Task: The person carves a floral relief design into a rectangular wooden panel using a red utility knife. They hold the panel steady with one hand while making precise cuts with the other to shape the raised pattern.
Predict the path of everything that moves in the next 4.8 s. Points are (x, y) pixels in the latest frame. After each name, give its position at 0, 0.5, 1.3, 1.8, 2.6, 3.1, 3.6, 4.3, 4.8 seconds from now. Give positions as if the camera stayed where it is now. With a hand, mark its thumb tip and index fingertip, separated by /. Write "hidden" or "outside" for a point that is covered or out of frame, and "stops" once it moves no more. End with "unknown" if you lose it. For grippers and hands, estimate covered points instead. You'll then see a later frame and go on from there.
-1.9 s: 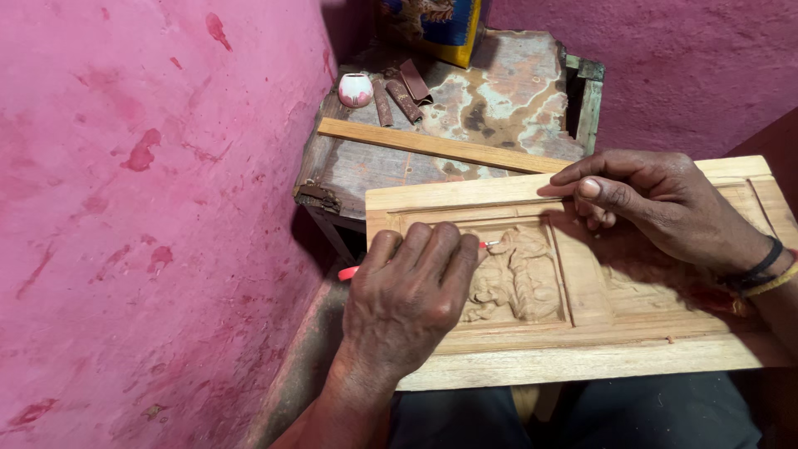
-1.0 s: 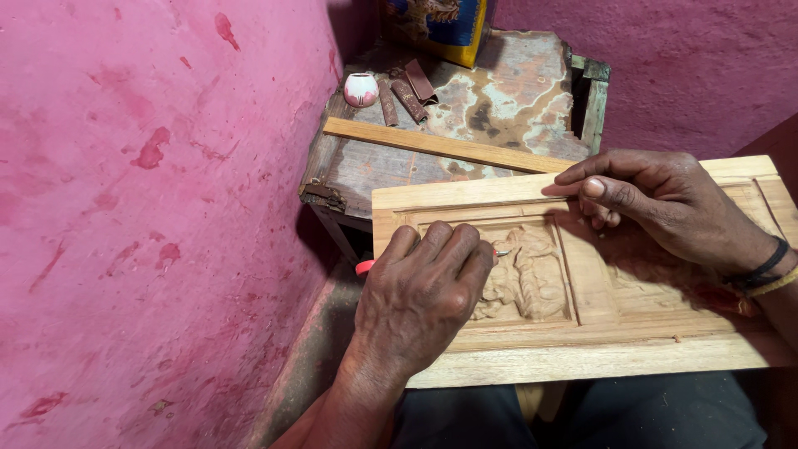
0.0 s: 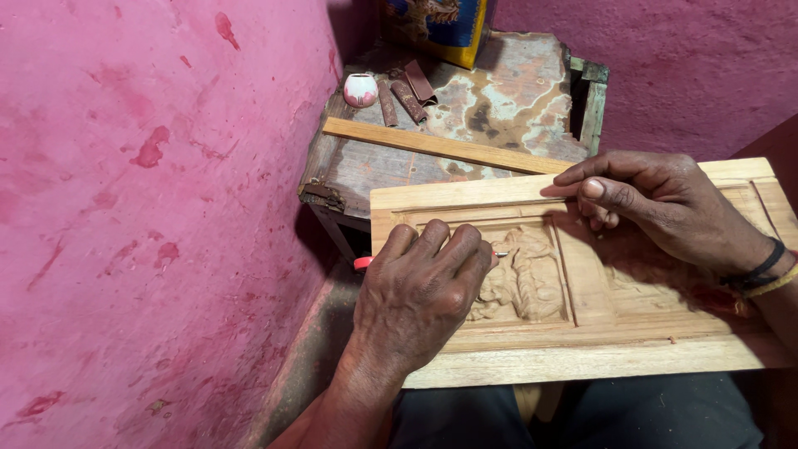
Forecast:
red utility knife: (430, 259) (430, 265) (428, 263) (429, 264) (428, 262) (427, 261) (401, 255) (416, 259) (419, 262)
left hand: (485, 265)/(476, 257) (493, 269)/(470, 262) (489, 264)/(470, 260) (493, 268)/(465, 265) (493, 268)/(467, 262) (493, 262)/(465, 262) (469, 251)/(449, 242) (470, 261)/(462, 252) (489, 264)/(461, 261)

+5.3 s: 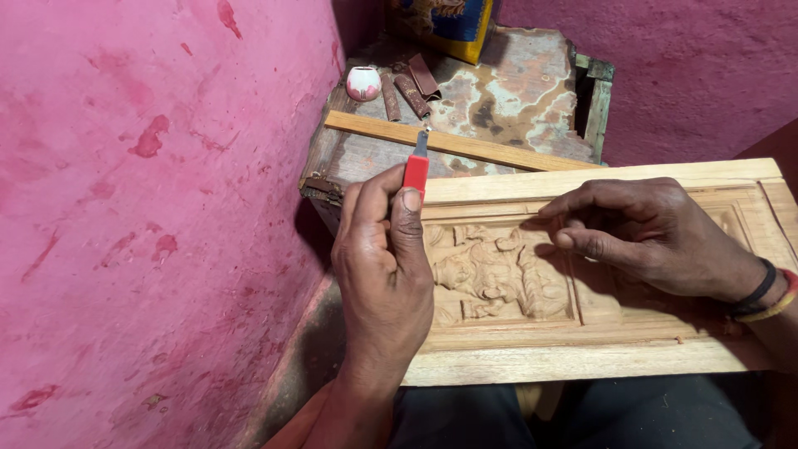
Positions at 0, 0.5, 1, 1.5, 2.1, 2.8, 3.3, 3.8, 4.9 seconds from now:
red utility knife: (414, 181) (489, 260) (492, 254) (494, 254) (497, 252) (495, 255) (497, 261) stops
left hand: (410, 193)/(412, 173) (479, 271)/(478, 243) (485, 264)/(475, 257) (488, 262)/(476, 254) (500, 257)/(474, 261) (497, 264)/(471, 265) (486, 270)/(471, 268) (488, 270)/(472, 268) (494, 266)/(478, 269)

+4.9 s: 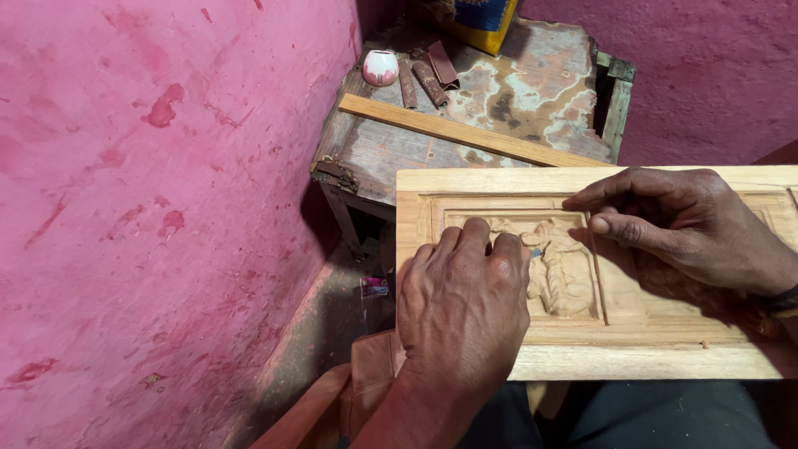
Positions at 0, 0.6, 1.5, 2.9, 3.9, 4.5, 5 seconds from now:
left hand: (525, 259)/(506, 262) (531, 258)/(505, 267) (525, 253)/(497, 257) (521, 253)/(495, 257) (518, 259)/(499, 256) (528, 256)/(506, 258) (507, 270)/(501, 257)

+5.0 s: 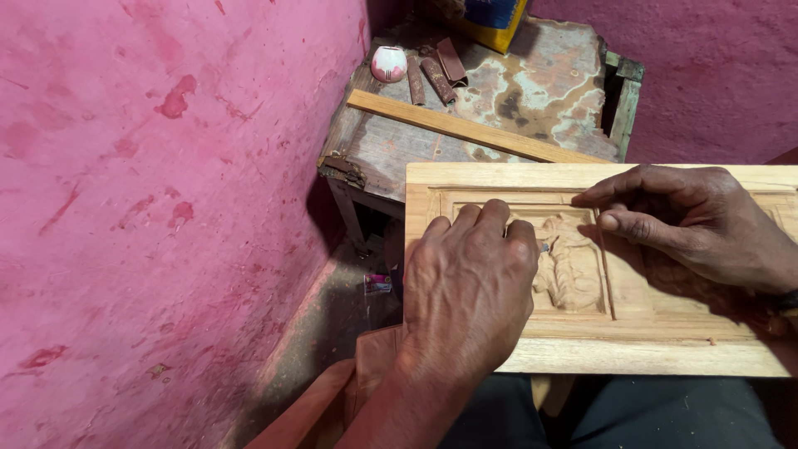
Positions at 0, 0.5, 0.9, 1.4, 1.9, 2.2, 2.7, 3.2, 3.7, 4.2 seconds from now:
red utility knife: (541, 247) (538, 247) (533, 247) (534, 245) (538, 242) (538, 243) (539, 240) (540, 237) (518, 202) (597, 308)
left hand: (514, 266)/(507, 253) (534, 246)/(507, 247) (528, 243)/(501, 245) (532, 242)/(505, 243) (531, 245)/(506, 243) (535, 240)/(509, 243) (534, 241)/(507, 242) (534, 244)/(506, 249) (503, 203)/(503, 186) (558, 254)/(528, 204)
right hand: (609, 221)/(583, 203) (606, 219)/(580, 202) (610, 223)/(585, 203) (604, 222)/(585, 206) (606, 223)/(584, 206) (609, 228)/(582, 208) (606, 226)/(580, 206) (606, 226)/(579, 206) (608, 229)/(589, 200) (582, 308)/(558, 238)

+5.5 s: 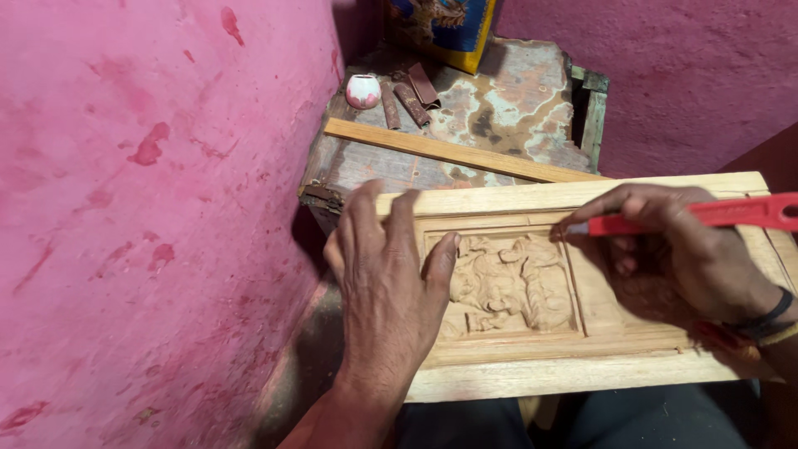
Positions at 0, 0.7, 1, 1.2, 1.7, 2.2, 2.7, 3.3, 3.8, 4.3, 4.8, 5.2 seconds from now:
red utility knife: (686, 217) (674, 257) (666, 260) (667, 260) (667, 264) (668, 261) (668, 263) (667, 266) (665, 257) stops
left hand: (454, 239)/(410, 190) (457, 239)/(404, 177) stops
right hand: (630, 204)/(595, 228) (629, 258)/(613, 249) (629, 266)/(613, 251) (626, 265)/(610, 250) (620, 274)/(604, 256) (623, 271)/(608, 259) stops

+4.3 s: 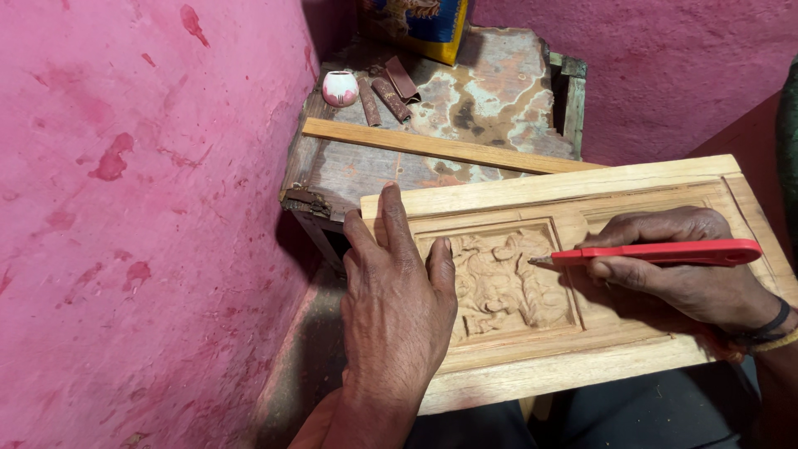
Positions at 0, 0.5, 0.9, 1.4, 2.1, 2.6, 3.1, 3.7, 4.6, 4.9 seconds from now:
red utility knife: (647, 253) (646, 253) (645, 256) (645, 257) (644, 259) (645, 257) (630, 313) (588, 373) (629, 309) (666, 205)
carved wooden panel: (574, 279) (573, 280) (574, 280) (573, 281) (573, 281) (577, 283) (554, 297) stops
left hand: (445, 245)/(384, 182) (445, 243)/(383, 180) (447, 243)/(383, 184) (446, 244)/(384, 181) (444, 247)/(383, 185) (446, 241)/(385, 180) (455, 32)/(471, 70) (422, 18)/(455, 39) (421, 33)/(447, 53) (464, 128)/(449, 137)
right hand: (604, 266)/(589, 258) (603, 266)/(590, 259) (603, 272)/(588, 262) (600, 272)/(587, 263) (600, 272)/(582, 260) (595, 266)/(585, 256) (584, 334)/(579, 312) outside (584, 335)/(522, 327) (615, 207)/(579, 220)

